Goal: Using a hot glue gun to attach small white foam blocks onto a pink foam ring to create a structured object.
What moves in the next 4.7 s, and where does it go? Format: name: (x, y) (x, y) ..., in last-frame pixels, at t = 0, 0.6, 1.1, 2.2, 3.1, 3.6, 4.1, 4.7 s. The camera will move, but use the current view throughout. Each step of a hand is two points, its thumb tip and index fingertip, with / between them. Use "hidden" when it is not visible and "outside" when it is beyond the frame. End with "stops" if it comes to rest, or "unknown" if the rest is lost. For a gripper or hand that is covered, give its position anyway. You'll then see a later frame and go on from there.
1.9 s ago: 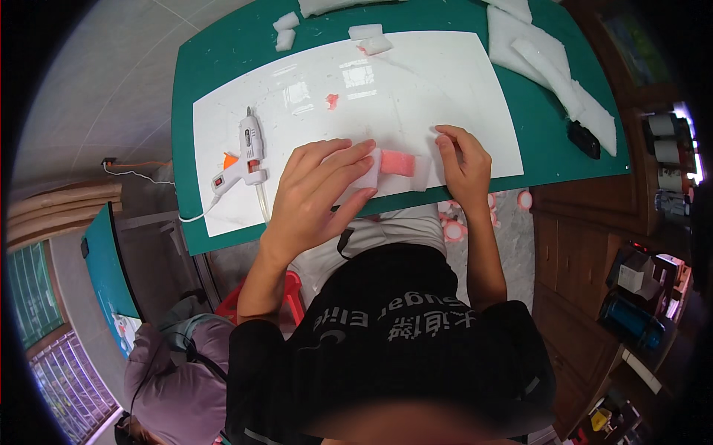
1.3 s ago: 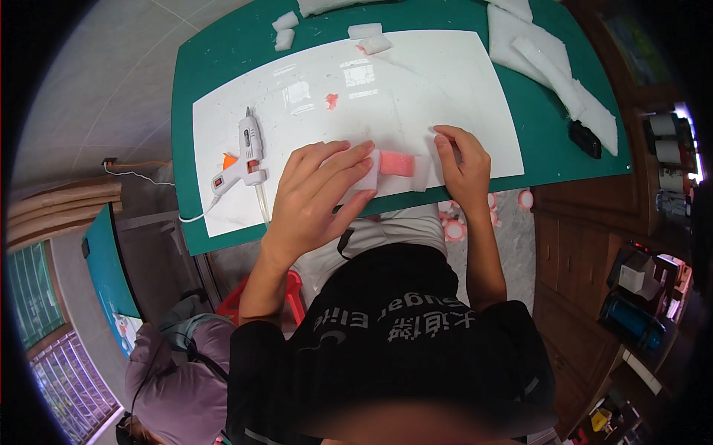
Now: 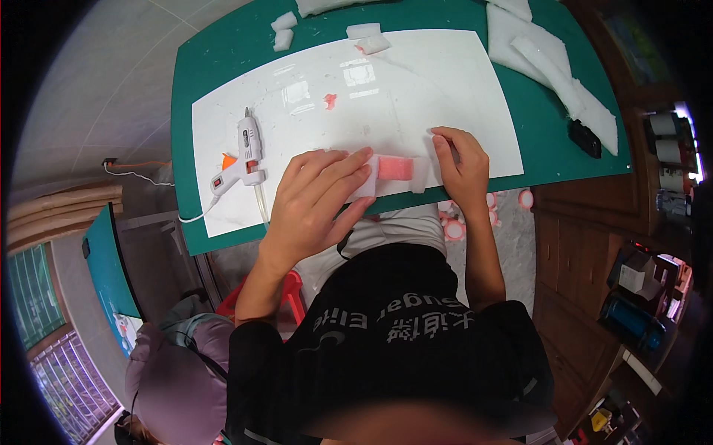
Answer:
pink foam ring with white blocks: (382, 170) (353, 162) (349, 124) (353, 136) (362, 143) (360, 143) (363, 141) (366, 141)
white hot glue gun: (248, 151) (248, 151) (248, 151) (253, 147) (287, 177) (286, 174) (291, 194) (254, 146)
left hand: (361, 198)/(362, 171) (323, 175)/(340, 134) (322, 158)/(320, 128) (229, 185)/(233, 153) (283, 196)/(275, 181) (285, 190)/(267, 190) (288, 207)/(280, 192) (242, 177)/(238, 152)
right hand: (438, 138)/(437, 131) (432, 142)/(433, 137) (439, 138)/(438, 131) (380, 149)/(384, 123) (388, 160)/(391, 132) (388, 161)/(391, 132) (388, 160)/(392, 131) (392, 159)/(397, 131)

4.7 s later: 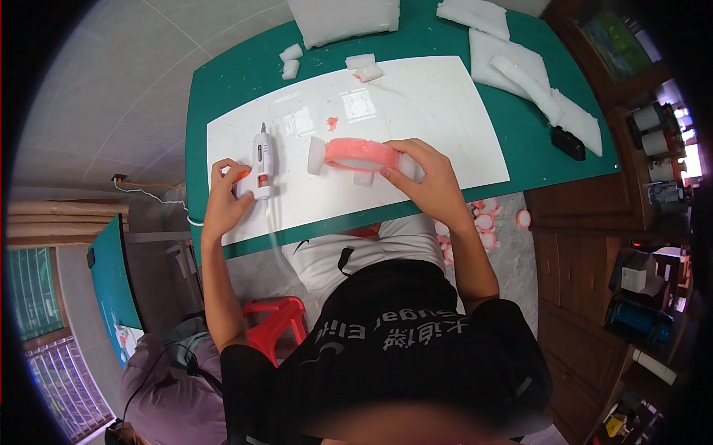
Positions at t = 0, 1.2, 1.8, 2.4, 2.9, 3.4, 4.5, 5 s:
white hot glue gun: (263, 164) hidden (263, 145) stops
small white foam block: (369, 72) (363, 76) (343, 150) (347, 161) (348, 155) stops
left hand: (251, 193)/(248, 170) (350, 87)/(376, 71) (342, 171)/(350, 130) (345, 183)/(354, 144) (348, 177)/(357, 137) stops

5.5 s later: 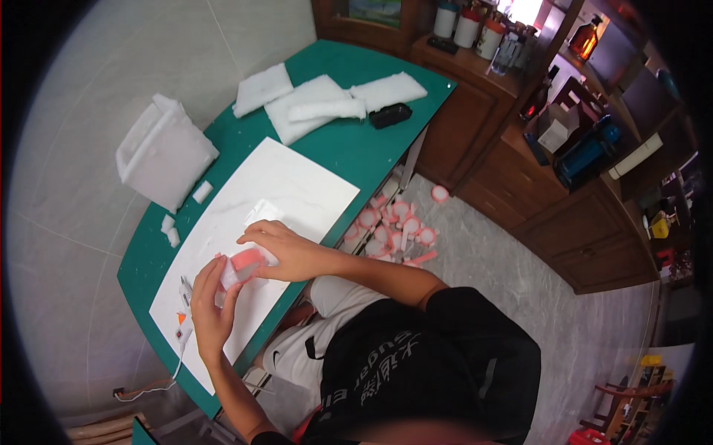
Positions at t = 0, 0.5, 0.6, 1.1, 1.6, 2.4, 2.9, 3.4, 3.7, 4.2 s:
small white foam block: (227, 274) (228, 275) (231, 276) (236, 276) (234, 277) (240, 276) stops
left hand: (236, 286)/(224, 258) (239, 285)/(223, 259) (243, 287)/(228, 261) (247, 290)/(234, 263) stops
right hand: (260, 275)/(243, 243) (253, 189)/(254, 177) (238, 181)/(240, 172) (235, 173)/(239, 176) (240, 178)/(246, 180) (241, 174)/(252, 177) (243, 177)/(251, 179) (243, 181)/(251, 182) stops

